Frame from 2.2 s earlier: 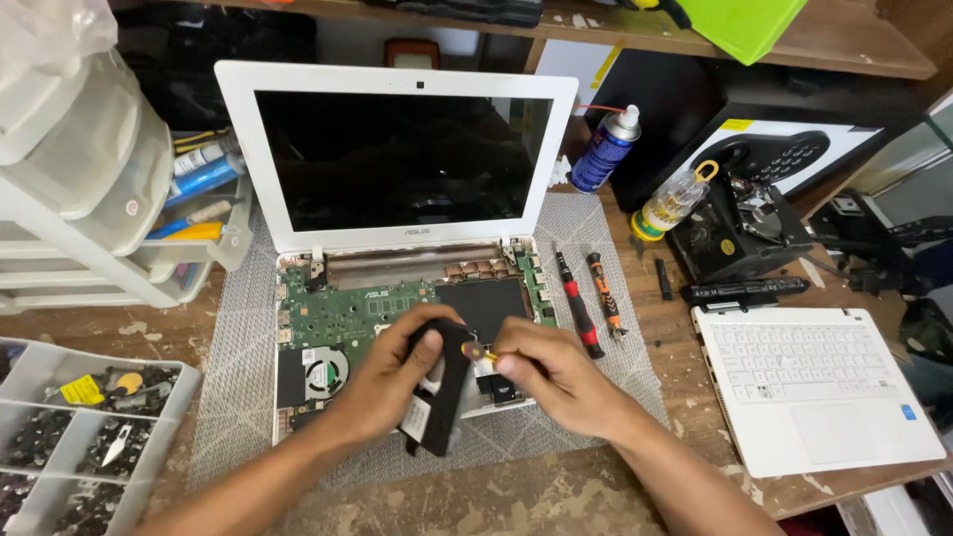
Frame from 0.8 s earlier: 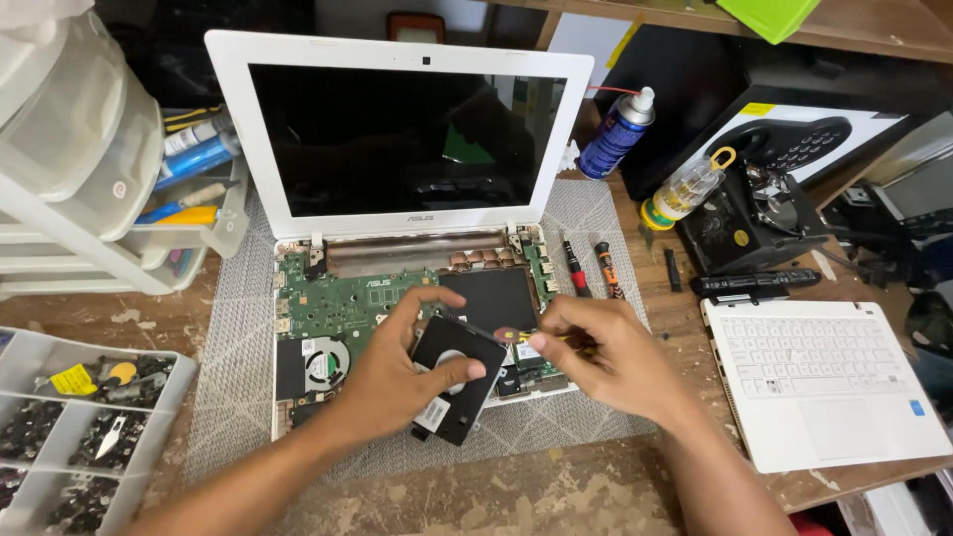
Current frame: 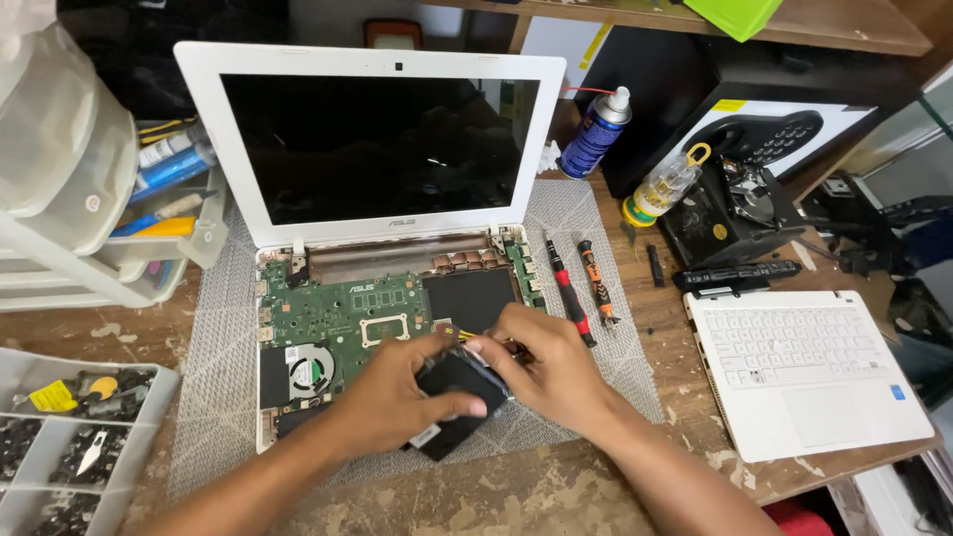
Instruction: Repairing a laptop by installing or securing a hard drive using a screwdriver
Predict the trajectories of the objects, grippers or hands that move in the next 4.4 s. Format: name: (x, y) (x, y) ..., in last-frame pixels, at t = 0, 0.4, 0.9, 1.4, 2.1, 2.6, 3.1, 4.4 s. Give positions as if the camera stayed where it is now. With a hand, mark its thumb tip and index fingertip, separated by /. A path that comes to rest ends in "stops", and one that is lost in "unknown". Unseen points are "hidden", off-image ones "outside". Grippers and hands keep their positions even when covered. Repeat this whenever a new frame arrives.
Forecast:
small yellow-handled brush: (479, 341) (497, 334) (462, 351) (474, 357) (489, 357) (502, 355) (469, 351) (495, 337)
left hand: (480, 411)/(479, 356) (477, 415)/(475, 380) (475, 402)/(466, 377) (476, 413)/(477, 379) (467, 397)/(464, 366) (481, 381)/(460, 362) (483, 409)/(467, 378) (477, 402)/(470, 373)
right hand: (478, 345)/(491, 352) (506, 336)/(513, 355) (467, 351)/(496, 369) (478, 360)/(508, 380) (494, 362)/(517, 381) (520, 358)/(527, 379) (480, 356)/(497, 376) (501, 346)/(495, 355)

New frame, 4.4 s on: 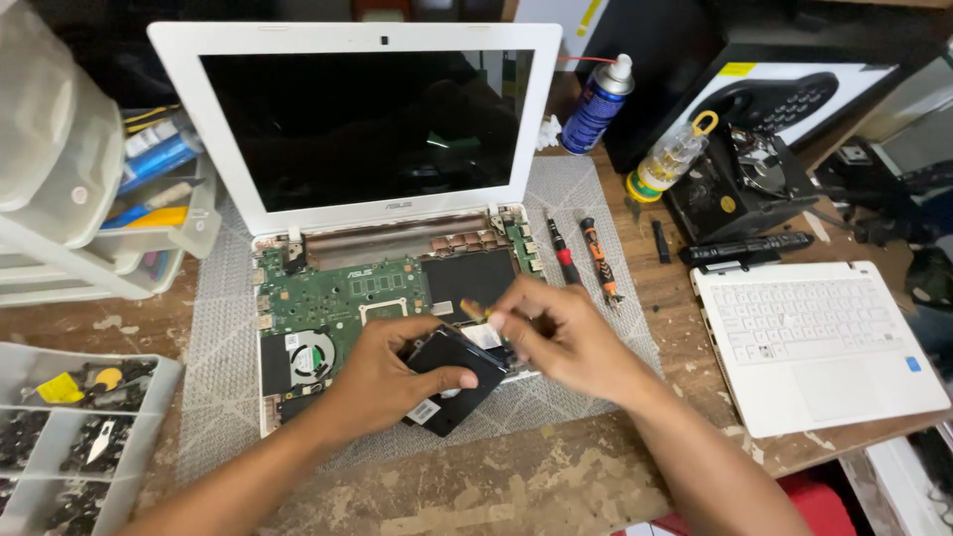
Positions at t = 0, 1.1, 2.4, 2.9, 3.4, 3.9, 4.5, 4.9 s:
black laptop hard drive: (451, 381) (423, 350) (435, 346) (431, 338) (433, 349) (446, 368) (445, 353) (448, 348)
small yellow-handled brush: (491, 316) (540, 277) stops
short black stick tool: (661, 241) hidden (546, 298) (507, 325) (511, 329) (503, 346) (488, 343) (503, 328)
left hand: (478, 382)/(470, 352) (426, 324)/(418, 298) (440, 340)/(451, 325) (431, 345)/(452, 286) (451, 363)/(457, 285) (458, 381)/(470, 307) (464, 383)/(465, 295) (497, 399)/(468, 291)
right hand: (501, 325)/(495, 334) (627, 235)/(646, 207) (534, 315)/(532, 305) (503, 342)/(498, 324) (513, 335)/(500, 329) (496, 360)/(487, 341) (484, 356)/(474, 338) (498, 338)/(494, 324)

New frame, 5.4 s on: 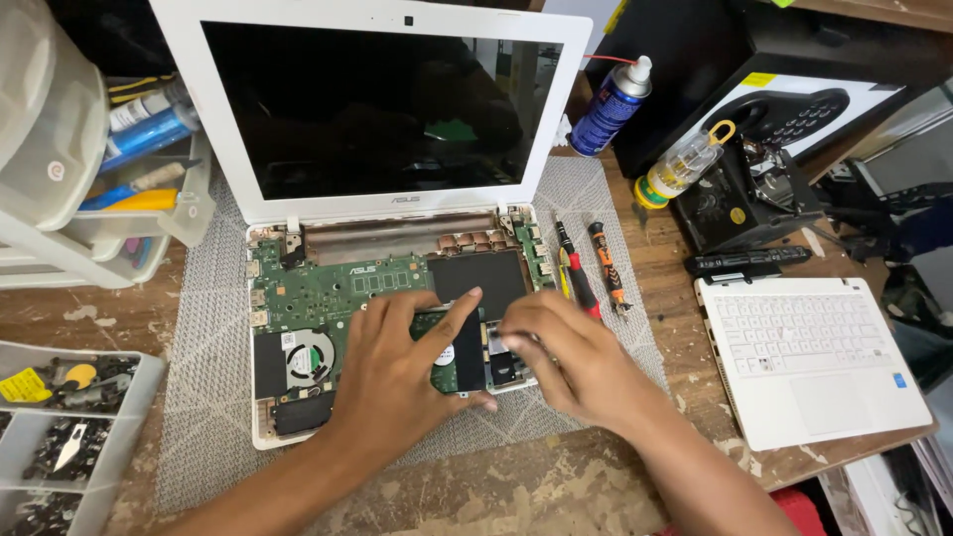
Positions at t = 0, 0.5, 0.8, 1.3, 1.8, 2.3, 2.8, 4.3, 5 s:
short black stick tool: (521, 337) (515, 348) (508, 356) (522, 354) (521, 366) (530, 349) (510, 374) (526, 350) (550, 319)
left hand: (494, 410)/(474, 294) (497, 406)/(470, 288) (496, 402)/(466, 284) (501, 416)/(470, 293) (497, 441)/(483, 304) (496, 450)/(490, 310) (497, 448)/(490, 309) (496, 450)/(491, 314) (499, 438)/(487, 306)
right hand: (515, 338)/(507, 338) (507, 354)/(505, 350) (506, 360)/(504, 352) (511, 362)/(500, 351) (512, 378)/(501, 364) (523, 354)/(514, 341) (510, 375)/(501, 367) (510, 358)/(497, 356) (539, 328)/(527, 319)

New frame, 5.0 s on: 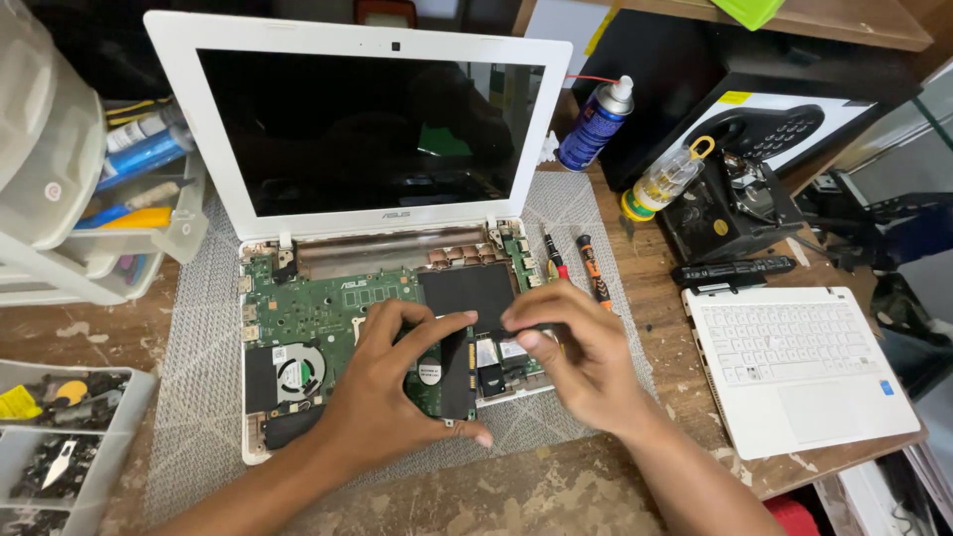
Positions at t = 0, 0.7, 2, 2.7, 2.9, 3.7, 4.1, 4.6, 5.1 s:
short black stick tool: (533, 328) (517, 345) (505, 359) (509, 359) (507, 360) (505, 387) (538, 361) (503, 369) (550, 301)
left hand: (486, 447)/(473, 317) (487, 448)/(472, 318) (485, 447)/(473, 316) (486, 450)/(474, 319) (485, 446)/(472, 317) (483, 449)/(473, 321) (484, 449)/(472, 318) (482, 439)/(467, 310) (482, 421)/(457, 298)
right hand: (522, 337)/(511, 328) (510, 354)/(498, 341) (495, 370)/(486, 357) (498, 369)/(486, 355) (496, 370)/(486, 358) (492, 395)/(483, 391) (522, 365)/(516, 358) (492, 380)/(484, 364) (535, 324)/(527, 289)

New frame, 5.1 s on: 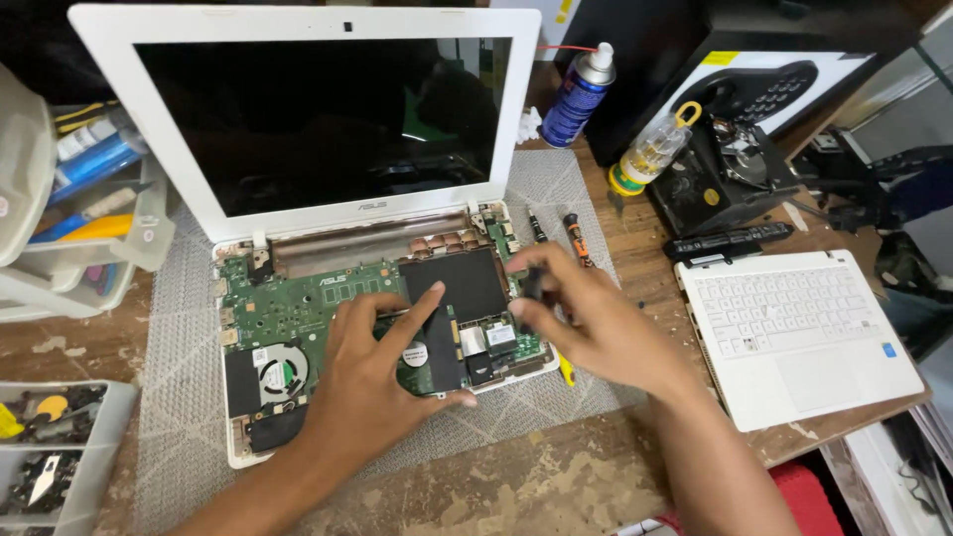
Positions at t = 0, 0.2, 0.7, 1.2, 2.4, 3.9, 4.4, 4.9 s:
short black stick tool: (532, 286) (540, 295) (551, 306) (505, 322) (491, 352) (496, 348) (493, 337) (495, 357)
left hand: (471, 410)/(437, 288) (469, 412)/(444, 296) (481, 423)/(453, 304) (476, 404)/(436, 303) (478, 419)/(440, 303) (478, 434)/(446, 306) stops
right hand: (517, 310)/(507, 275) (532, 307)/(538, 280) (542, 329)/(543, 294) (485, 342)/(498, 328) (474, 375)/(483, 362) (475, 365)/(493, 357) (474, 352)/(496, 343) (473, 375)/(485, 367)

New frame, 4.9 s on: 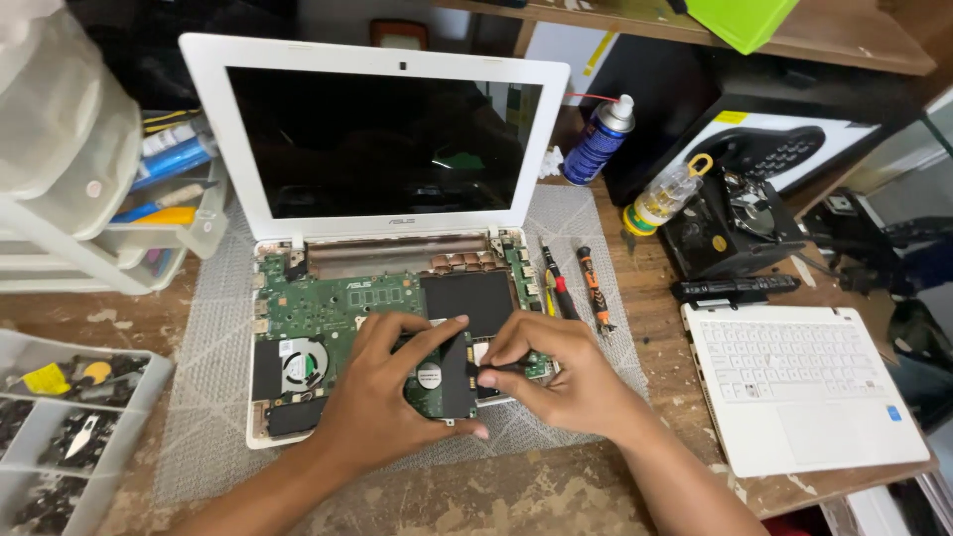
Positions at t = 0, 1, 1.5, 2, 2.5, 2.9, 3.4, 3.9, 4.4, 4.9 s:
short black stick tool: (503, 368) (511, 344) (498, 363) (507, 377) (516, 360) (509, 367) (498, 358) (501, 364) (502, 369) (515, 337)
right hand: (481, 382)/(493, 376) (493, 353)/(513, 354) (478, 377)/(493, 370) (488, 392)/(507, 383) (497, 371)/(517, 367) (487, 378)/(507, 374) (481, 372)/(500, 366) (481, 376)/(500, 367) (481, 381)/(497, 380) (495, 344)/(512, 340)

